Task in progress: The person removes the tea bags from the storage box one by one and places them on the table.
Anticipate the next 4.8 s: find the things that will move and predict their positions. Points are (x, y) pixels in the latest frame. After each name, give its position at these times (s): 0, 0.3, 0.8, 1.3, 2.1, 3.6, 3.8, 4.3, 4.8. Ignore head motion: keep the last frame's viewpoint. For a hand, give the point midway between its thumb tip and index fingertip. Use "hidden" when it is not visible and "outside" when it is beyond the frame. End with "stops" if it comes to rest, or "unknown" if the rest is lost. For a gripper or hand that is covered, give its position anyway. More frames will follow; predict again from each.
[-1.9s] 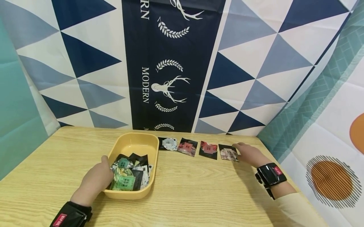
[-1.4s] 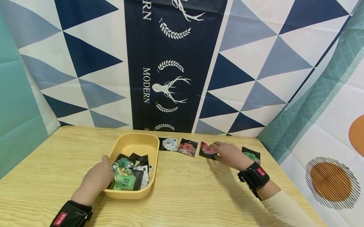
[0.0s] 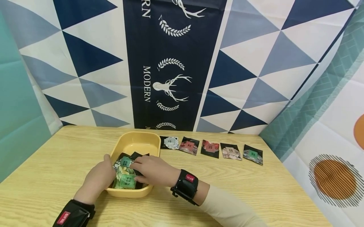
light green tea bag: (126, 180) (123, 179) (121, 179) (121, 179) (123, 180) (135, 169) (142, 163) (166, 152) (170, 159)
right hand: (138, 174) (133, 178) (127, 181) (127, 186) (129, 184) (144, 172) (150, 165) (174, 152) (179, 158)

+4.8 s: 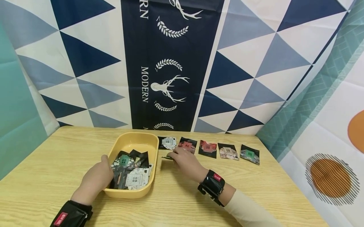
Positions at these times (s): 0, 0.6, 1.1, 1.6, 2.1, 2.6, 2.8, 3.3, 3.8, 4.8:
white and black tea bag: (133, 178) (133, 178) (133, 178) (133, 178) (133, 178) (133, 178) (133, 178) (129, 179) (129, 179) (127, 172)
right hand: (177, 158) (176, 163) (175, 166) (175, 166) (164, 156) (142, 171) (140, 172) (138, 176) (138, 177) (138, 172)

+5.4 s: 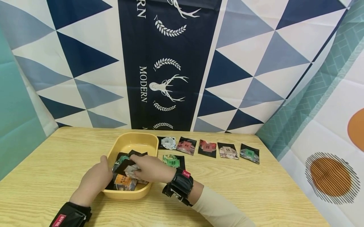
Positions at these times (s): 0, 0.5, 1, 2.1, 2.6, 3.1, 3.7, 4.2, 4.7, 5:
white and black tea bag: (129, 170) (132, 165) (162, 164) (199, 167) stops
right hand: (137, 168) (138, 165) (169, 167) (206, 160) (205, 161) (205, 163) (183, 151) (145, 165) (136, 168) (134, 170)

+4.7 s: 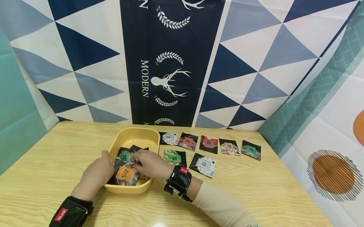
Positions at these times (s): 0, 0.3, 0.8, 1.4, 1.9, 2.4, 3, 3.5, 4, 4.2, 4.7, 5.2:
orange and black tea bag: (126, 174) (125, 174) (124, 174) (123, 175) (124, 172) (133, 174) (143, 156) (175, 146) (208, 156) (217, 158) (231, 167) (232, 168)
right hand: (138, 164) (135, 166) (131, 167) (132, 177) (132, 171) (138, 166) (151, 150) (183, 140) (218, 149) (226, 152) (240, 159) (237, 162)

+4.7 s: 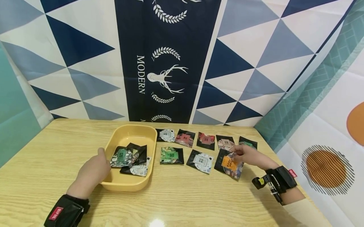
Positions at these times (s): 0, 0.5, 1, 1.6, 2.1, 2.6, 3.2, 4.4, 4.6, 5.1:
dark green and black tea bag: (121, 157) (121, 157) (121, 157) (121, 157) (121, 157) (121, 157) (119, 158) (126, 155) (134, 151) (163, 144)
right hand: (237, 155) (235, 159) (233, 160) (200, 151) (155, 157) (136, 162) (128, 162) (137, 154) (144, 151) (171, 145)

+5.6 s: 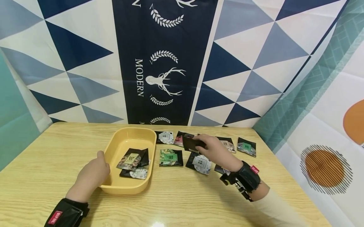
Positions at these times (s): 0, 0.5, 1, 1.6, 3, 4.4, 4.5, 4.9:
dark green and black tea bag: (193, 143) (231, 150) (250, 157) (255, 167) (257, 173) stops
right hand: (199, 144) (238, 148) (258, 156) (263, 171) (236, 162) (133, 164) (131, 164) (130, 167)

